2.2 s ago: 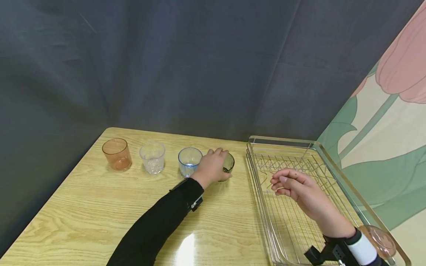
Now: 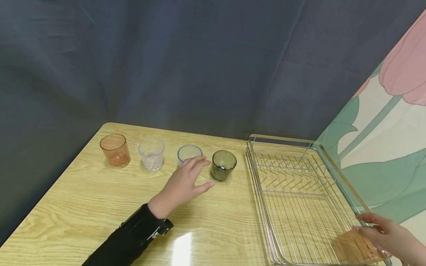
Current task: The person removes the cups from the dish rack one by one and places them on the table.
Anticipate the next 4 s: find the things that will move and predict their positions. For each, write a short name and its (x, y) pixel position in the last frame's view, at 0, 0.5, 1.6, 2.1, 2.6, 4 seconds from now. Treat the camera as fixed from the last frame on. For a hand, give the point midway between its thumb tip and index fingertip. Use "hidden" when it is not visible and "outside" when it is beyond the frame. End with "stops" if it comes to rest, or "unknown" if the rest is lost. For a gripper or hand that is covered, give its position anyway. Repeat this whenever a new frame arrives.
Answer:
tall amber glass cup: (360, 248) (359, 246) (357, 227) (337, 197) (291, 180) hidden
left hand: (217, 173) (213, 176) (210, 177) (225, 174) (245, 170) unknown
right hand: (360, 221) (355, 230) (358, 210) (349, 183) (301, 163) unknown

